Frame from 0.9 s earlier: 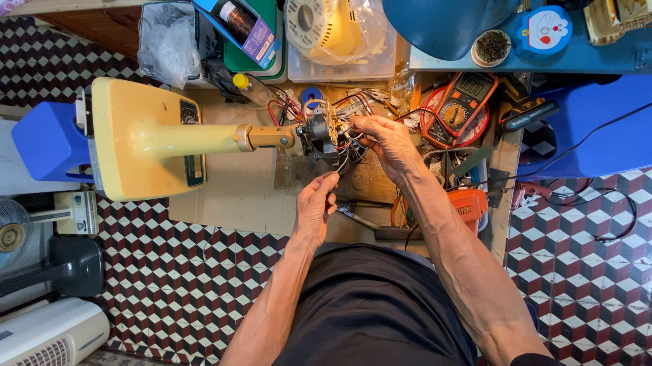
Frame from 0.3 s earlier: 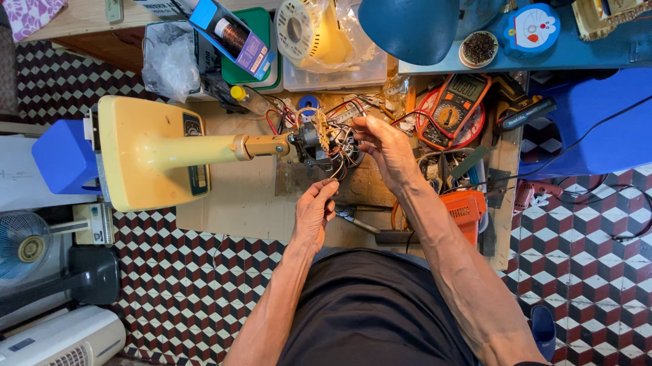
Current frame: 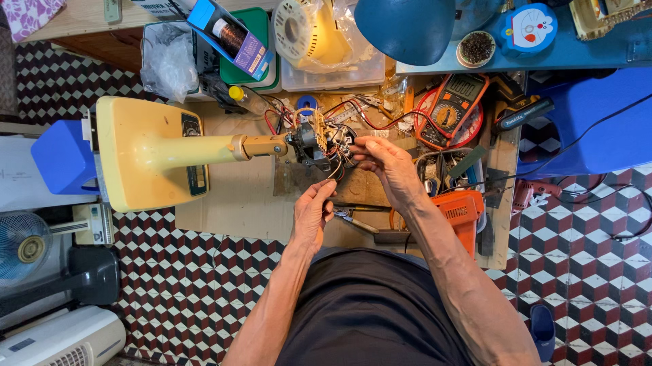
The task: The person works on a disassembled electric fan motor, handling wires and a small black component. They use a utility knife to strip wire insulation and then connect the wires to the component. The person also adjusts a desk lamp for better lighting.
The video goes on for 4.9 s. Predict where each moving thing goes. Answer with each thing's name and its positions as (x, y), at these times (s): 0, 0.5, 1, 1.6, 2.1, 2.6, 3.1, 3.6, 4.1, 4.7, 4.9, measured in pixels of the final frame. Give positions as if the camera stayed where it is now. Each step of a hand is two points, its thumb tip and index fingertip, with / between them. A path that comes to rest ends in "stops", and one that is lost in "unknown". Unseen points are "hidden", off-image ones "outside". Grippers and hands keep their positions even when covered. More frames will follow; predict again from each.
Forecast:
thin fan motor lead wires: (342, 159) (339, 162) (337, 163) (344, 159) (352, 156) (350, 159) (352, 156) (345, 153) (337, 142) (332, 132) (332, 131)
left hand: (332, 182)/(333, 181) (332, 183)/(333, 184) (333, 185)/(334, 184) (338, 182)/(340, 183) (344, 185)/(347, 184) (343, 181)/(348, 182) (341, 183)/(346, 184) (339, 187)/(343, 188) (306, 180)/(311, 161) (326, 122)/(334, 91) (329, 116)/(343, 88)
right hand: (374, 142)/(359, 140) (361, 152)/(358, 140) (345, 164)/(342, 150) (365, 153)/(364, 140) (378, 152)/(377, 142) (370, 153)/(373, 142) (382, 153)/(384, 141) (342, 139)/(350, 135) (344, 139)/(345, 137) (342, 134)/(342, 130) (340, 134)/(340, 130)

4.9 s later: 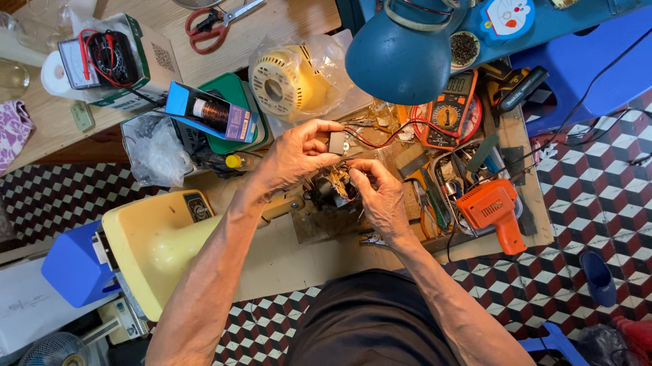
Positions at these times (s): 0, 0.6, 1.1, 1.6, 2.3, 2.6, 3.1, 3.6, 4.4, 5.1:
left hand: (338, 160)/(342, 128) (339, 169)/(348, 143) stops

